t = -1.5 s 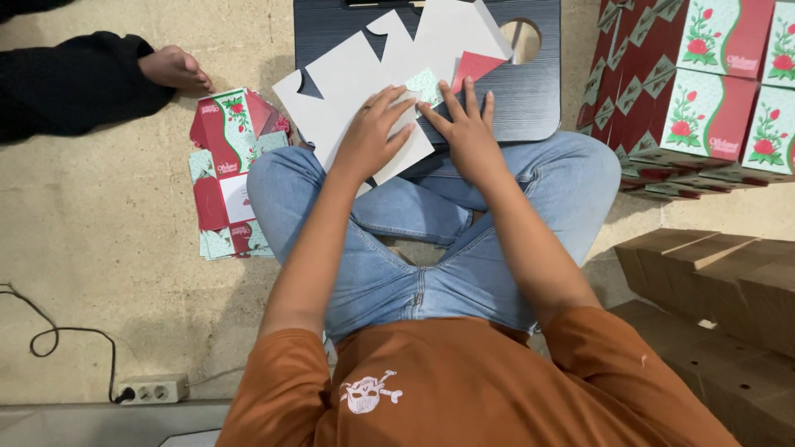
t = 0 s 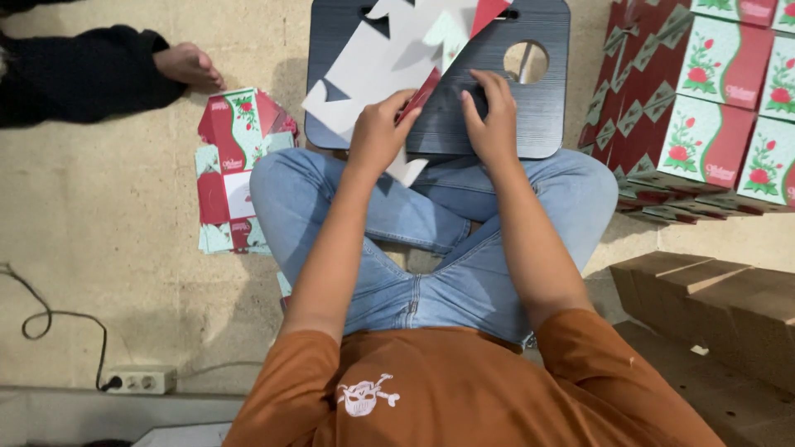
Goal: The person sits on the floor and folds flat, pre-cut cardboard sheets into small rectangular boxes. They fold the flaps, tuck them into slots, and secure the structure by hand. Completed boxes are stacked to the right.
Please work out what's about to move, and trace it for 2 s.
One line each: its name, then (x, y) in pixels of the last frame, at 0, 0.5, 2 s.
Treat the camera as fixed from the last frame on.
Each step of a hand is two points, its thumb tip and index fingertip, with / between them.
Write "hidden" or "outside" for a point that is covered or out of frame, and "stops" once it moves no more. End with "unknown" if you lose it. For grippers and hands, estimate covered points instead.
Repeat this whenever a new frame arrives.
pre-cut cardboard box sheet, white with red and green flaps: (400, 65) (423, 62) (433, 58)
left hand: (418, 110)/(421, 91) (424, 101)/(427, 95) (430, 101)/(439, 94)
right hand: (466, 92)/(469, 72) (455, 90)/(447, 71) (461, 90)/(465, 67)

